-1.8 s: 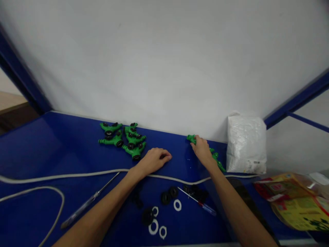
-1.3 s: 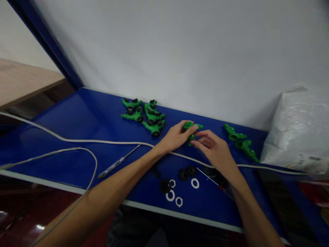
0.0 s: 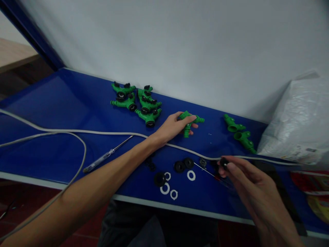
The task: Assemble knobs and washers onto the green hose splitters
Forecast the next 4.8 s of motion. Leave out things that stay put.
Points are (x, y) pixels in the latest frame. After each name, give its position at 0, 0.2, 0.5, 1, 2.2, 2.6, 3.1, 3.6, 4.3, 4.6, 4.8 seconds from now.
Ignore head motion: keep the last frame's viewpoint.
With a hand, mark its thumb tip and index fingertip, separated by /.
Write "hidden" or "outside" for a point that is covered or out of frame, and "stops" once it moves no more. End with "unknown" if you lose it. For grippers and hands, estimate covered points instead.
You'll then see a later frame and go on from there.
green hose splitter: (189, 121) (189, 121) (189, 122) (190, 123) (194, 122) (193, 120) (193, 121) stops
black valve knob: (224, 163) (222, 163) (222, 164) (216, 165) (211, 121) (205, 127) (207, 150) (207, 134) (209, 125) (207, 126) (203, 126)
left hand: (198, 116)/(194, 119) (197, 117)/(195, 119) (198, 117)/(195, 120) (198, 120)/(195, 121) (197, 109)/(198, 126) (200, 112)/(199, 128) (202, 116)/(195, 125) (199, 121)/(196, 126) (201, 123)/(201, 126) (199, 121)/(197, 124) (198, 121)/(196, 122)
right hand: (226, 164)/(222, 159) (224, 165)/(220, 156) (220, 167)/(219, 158) (219, 169)/(216, 162) (206, 124)/(208, 120) (204, 132)/(204, 126) (205, 154)/(205, 150) (206, 140)/(202, 134) (210, 125)/(206, 122) (208, 127)/(204, 123) (205, 127)/(201, 123)

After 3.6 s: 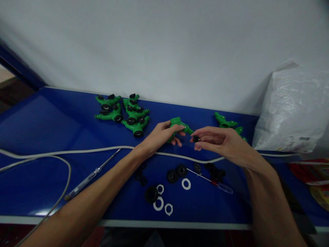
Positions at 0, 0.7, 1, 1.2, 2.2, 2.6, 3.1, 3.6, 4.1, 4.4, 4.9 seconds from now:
black valve knob: (196, 139) (196, 128) (194, 130) (191, 130) (183, 131) (182, 132) (180, 134) hidden hidden hidden hidden
left hand: (186, 125)/(185, 131) (188, 127)/(190, 129) (187, 126)/(186, 127) (186, 125)/(185, 125) (182, 126)/(182, 130) (181, 128)/(182, 132) (179, 127)/(181, 133) (188, 135)/(181, 134) (186, 129)/(178, 125) (184, 128)/(181, 125) (185, 127)/(180, 125)
right hand: (195, 145)/(192, 138) (197, 129)/(193, 125) (195, 131)/(191, 127) (192, 132)/(189, 127) (187, 136)/(182, 130) (189, 138)/(181, 134) (189, 139)/(180, 136) (186, 138)/(183, 137) (222, 177)/(216, 171) (240, 207)/(218, 194) (226, 198)/(216, 186)

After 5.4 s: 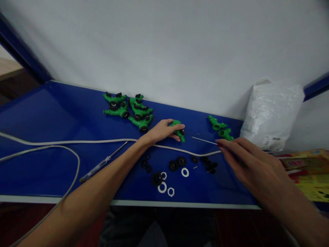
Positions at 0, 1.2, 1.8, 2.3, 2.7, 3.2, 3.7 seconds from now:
red and blue handled screwdriver: (218, 144) (205, 134) (197, 126) (191, 125) (191, 129) stops
left hand: (186, 126)/(182, 127) (184, 127)/(180, 128) (180, 125)/(179, 127) (172, 122)/(179, 125) (170, 120)/(178, 124) (172, 117)/(177, 125) (173, 116)/(176, 124)
right hand: (225, 154)/(214, 142) (209, 138)/(202, 131) (203, 130)/(192, 125) (202, 127)/(187, 122) (201, 124)/(189, 123) (200, 121)/(192, 125) (201, 122)/(192, 126)

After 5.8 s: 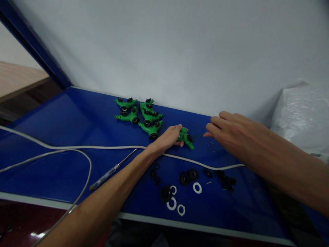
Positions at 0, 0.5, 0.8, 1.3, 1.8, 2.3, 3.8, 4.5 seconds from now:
red and blue handled screwdriver: (207, 134) (208, 135) (206, 133) (206, 136) (205, 134) (204, 134) (205, 135) (228, 154)
right hand: (209, 134)/(211, 137) (211, 134)/(209, 137) (212, 131)/(211, 139) (208, 133)/(207, 139) (212, 130)/(205, 138) (205, 132)/(207, 140) (215, 134)/(204, 135) (234, 160)/(226, 156)

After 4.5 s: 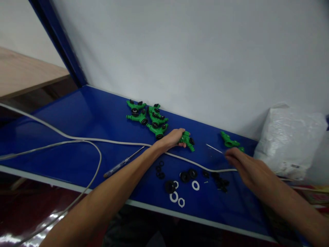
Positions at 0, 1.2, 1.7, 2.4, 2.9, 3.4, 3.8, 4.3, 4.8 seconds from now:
green hose splitter: (187, 139) (185, 139) (186, 139) (185, 139) (187, 138) (188, 136) (187, 136) (188, 134) (190, 133)
black valve knob: hidden hidden hidden (224, 176) (230, 168) (198, 144) (194, 141) (189, 138) hidden
red and blue handled screwdriver: (224, 154) (220, 203) stops
left hand: (184, 130)/(191, 137) (185, 130)/(192, 135) (186, 129)/(192, 135) (185, 130)/(192, 136) (189, 128)/(193, 135) (194, 124)/(196, 130) (194, 124)/(196, 129) (192, 123)/(195, 127) (194, 125)/(196, 127)
right hand: (228, 162)/(222, 159) (227, 192)/(222, 184) (228, 186)/(224, 180) (232, 182)/(230, 175) (233, 168)/(229, 160) (199, 144)/(197, 141) (192, 137)/(190, 137) (191, 138)/(190, 137) (189, 137)/(192, 141)

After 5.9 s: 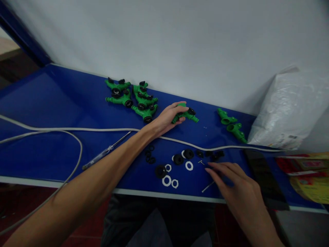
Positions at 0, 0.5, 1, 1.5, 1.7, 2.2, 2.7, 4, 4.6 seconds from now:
green hose splitter: (185, 113) (186, 115) (186, 115) (183, 117) (181, 117) (182, 119) (180, 120) (185, 119) (184, 117)
red and blue handled screwdriver: (213, 183) (213, 183) (213, 183) (213, 183) (213, 183) (213, 183) (213, 183) (213, 183) (221, 174)
small silver screw: (202, 163) (202, 161) (209, 148) (192, 111) hidden hidden hidden hidden hidden
left hand: (188, 108)/(189, 103) (190, 111)/(188, 104) (189, 107)/(192, 104) (183, 111)/(191, 108) (184, 112)/(191, 109) (185, 113)/(189, 110) (187, 112)/(191, 110) (189, 115)/(189, 108) (183, 109)/(191, 109)
right hand: (209, 170)/(207, 165) (208, 162)/(201, 164) (215, 157)/(207, 150) (193, 119)/(189, 116) (190, 117)/(186, 115) (187, 118)/(179, 116) (188, 118)/(182, 118) (229, 170)/(218, 161) (247, 186)/(220, 171)

